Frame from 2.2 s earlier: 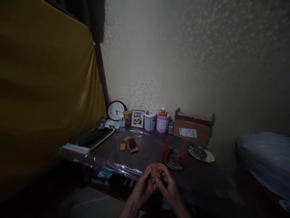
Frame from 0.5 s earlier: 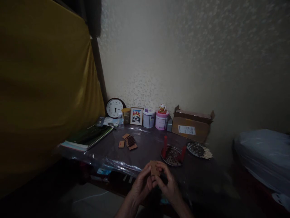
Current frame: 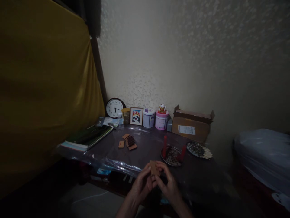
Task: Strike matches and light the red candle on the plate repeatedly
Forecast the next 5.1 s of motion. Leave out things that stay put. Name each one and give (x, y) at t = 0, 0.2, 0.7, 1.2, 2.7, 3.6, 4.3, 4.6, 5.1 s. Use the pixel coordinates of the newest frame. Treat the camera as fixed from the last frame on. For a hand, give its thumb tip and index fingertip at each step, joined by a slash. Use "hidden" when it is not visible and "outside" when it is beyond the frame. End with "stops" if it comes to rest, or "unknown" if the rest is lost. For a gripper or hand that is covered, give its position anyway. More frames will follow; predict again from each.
small brown matchbox: (155, 170) (155, 169) (155, 169) (156, 170) (157, 171) (159, 177) stops
left hand: (152, 167)/(155, 163) (152, 167)/(156, 163) (152, 167)/(156, 163) (152, 168)/(156, 163) (154, 169)/(157, 165) (155, 172)/(163, 170) (157, 173)/(163, 170) (158, 175)/(160, 169) (158, 176)/(159, 169)
right hand: (157, 174)/(156, 167) (157, 174)/(156, 166) (157, 174)/(156, 166) (157, 175)/(157, 165) (158, 172)/(157, 166) (165, 168)/(163, 172) (166, 167)/(165, 171) (165, 168)/(165, 172) (165, 170)/(164, 172)

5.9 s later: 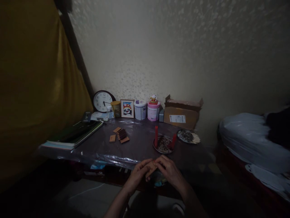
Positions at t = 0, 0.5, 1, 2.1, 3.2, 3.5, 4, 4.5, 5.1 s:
small brown matchbox: (151, 168) (151, 168) (151, 168) (147, 165) (144, 162) (144, 162) (145, 161) (147, 161) (149, 162)
wooden matchstick: hidden hidden hidden (159, 156) (147, 166) (146, 168) (148, 166) (151, 162) (152, 160)
left hand: (152, 166)/(153, 160) (151, 166)/(153, 161) (151, 166)/(153, 161) (148, 163)/(147, 153) (144, 159)/(142, 152) (144, 159)/(142, 152) (144, 158)/(143, 155) (145, 157)/(146, 158) (147, 158)/(147, 158)
right hand: (157, 163)/(155, 166) (157, 163)/(154, 167) (157, 164)/(155, 168) (160, 156)/(160, 157) (149, 166)/(149, 169) (149, 168)/(149, 171) (150, 165)/(150, 168) (153, 162)/(154, 164) (154, 160)/(156, 163)

